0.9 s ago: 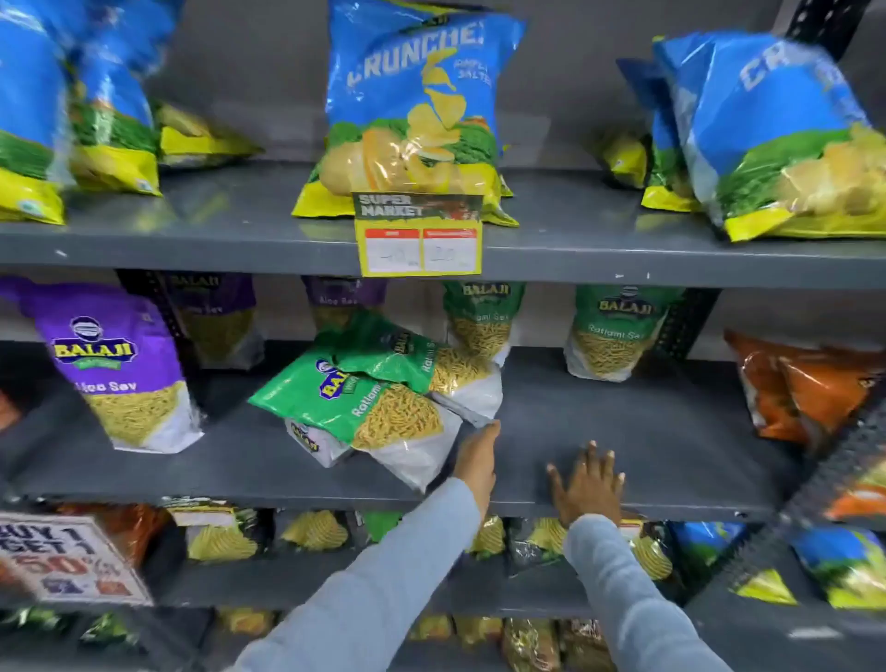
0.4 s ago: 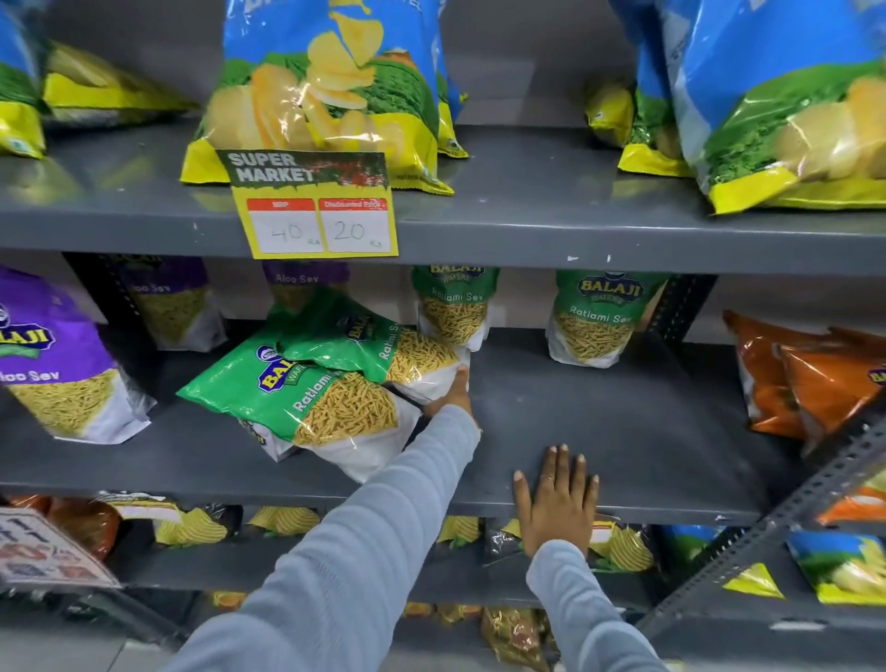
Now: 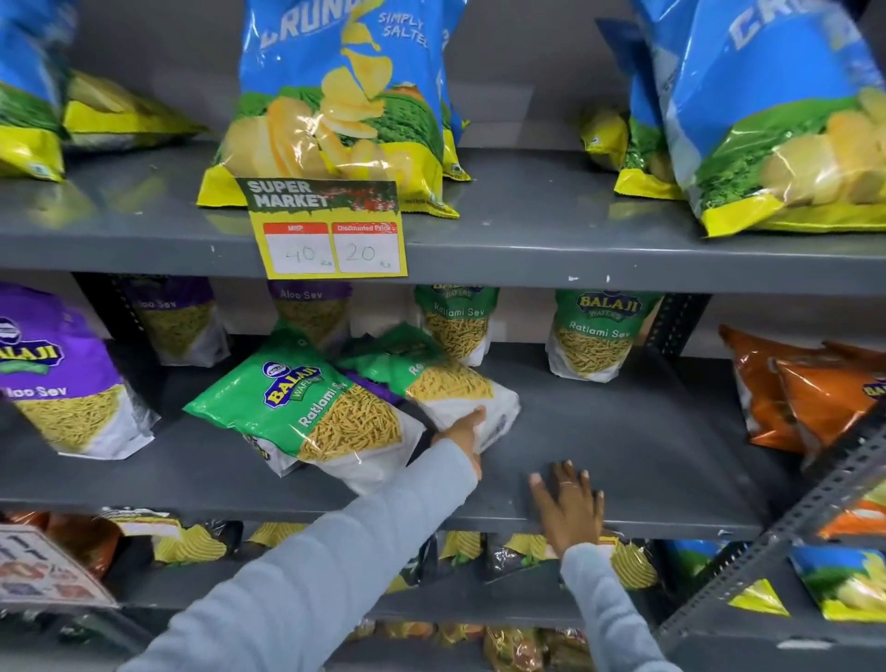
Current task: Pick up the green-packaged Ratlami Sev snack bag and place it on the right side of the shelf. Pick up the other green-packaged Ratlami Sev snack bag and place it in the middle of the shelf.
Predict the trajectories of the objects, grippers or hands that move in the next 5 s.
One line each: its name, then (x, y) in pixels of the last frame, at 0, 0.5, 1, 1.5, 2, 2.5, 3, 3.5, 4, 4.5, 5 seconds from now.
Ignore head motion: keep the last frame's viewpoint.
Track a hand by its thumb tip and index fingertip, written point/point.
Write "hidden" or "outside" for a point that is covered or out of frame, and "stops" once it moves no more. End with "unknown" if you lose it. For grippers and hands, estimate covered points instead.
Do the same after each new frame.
green Ratlami Sev snack bag: (432, 381) (457, 438) (538, 409) (656, 399) stops
green Ratlami Sev snack bag: (316, 413) (316, 413) (316, 413) (316, 413) (316, 413) (313, 414) (341, 437) (384, 419) (480, 385) (476, 376) (474, 380)
purple Aloo Sev snack bag: (325, 416) (325, 416) (325, 416) (325, 416) (325, 416) (325, 416) (325, 416) (325, 416) (325, 416) (325, 416) (254, 415)
left hand: (472, 406)/(451, 423) (455, 567)/(451, 527) (507, 536)/(493, 481) (610, 483)/(590, 439) (557, 501)/(540, 458) (391, 450)/(355, 466) (369, 533)/(356, 508) (373, 548)/(376, 488) (453, 478)/(435, 420) (453, 474)/(416, 402) (285, 404)/(249, 405)
right hand: (539, 475)/(559, 465) (508, 525)/(505, 493) (558, 514)/(572, 467) (658, 490)/(666, 455) (589, 518)/(615, 499) (445, 517)/(467, 474) (407, 498)/(402, 496) (423, 534)/(436, 495) (489, 477)/(507, 441) (486, 475)/(521, 445) (334, 500)/(356, 473)

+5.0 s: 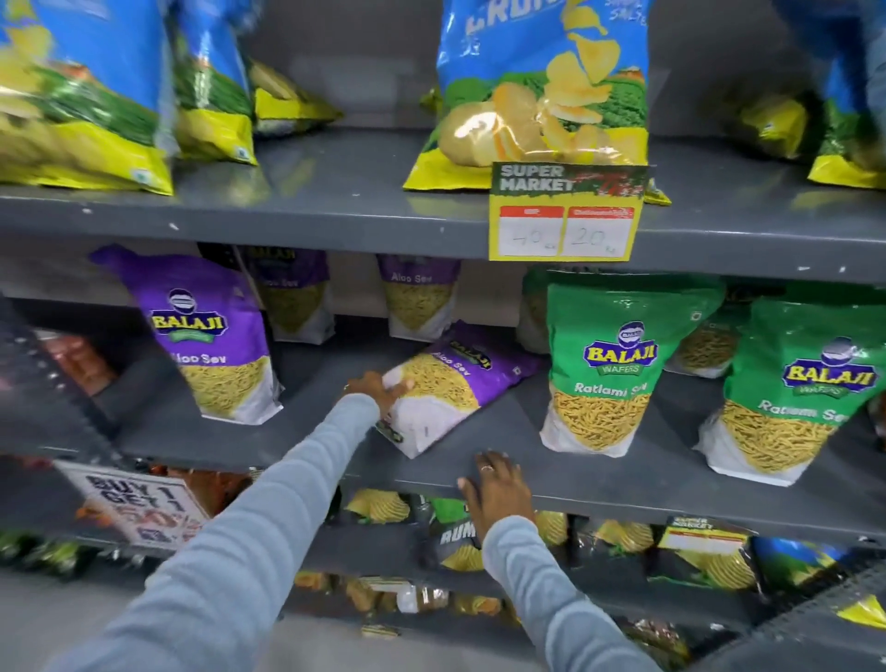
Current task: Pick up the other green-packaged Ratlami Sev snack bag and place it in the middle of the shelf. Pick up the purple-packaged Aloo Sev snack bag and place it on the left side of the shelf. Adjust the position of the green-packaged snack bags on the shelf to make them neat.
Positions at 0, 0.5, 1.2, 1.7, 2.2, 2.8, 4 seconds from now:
purple Aloo Sev snack bag: (450, 388) (463, 421) (445, 379) (402, 353) (402, 354) (390, 347) (390, 347)
left hand: (414, 382)/(373, 381) (442, 438)/(421, 446) (407, 468)/(404, 436) (382, 430)/(368, 395) (376, 431)/(362, 407) (495, 460)/(472, 411) (666, 512)/(642, 456)
right hand: (465, 475)/(479, 451) (458, 446)/(482, 454) (474, 481)/(479, 428) (413, 430)/(432, 374) (407, 433)/(435, 404) (595, 462)/(644, 445) (705, 443)/(813, 426)

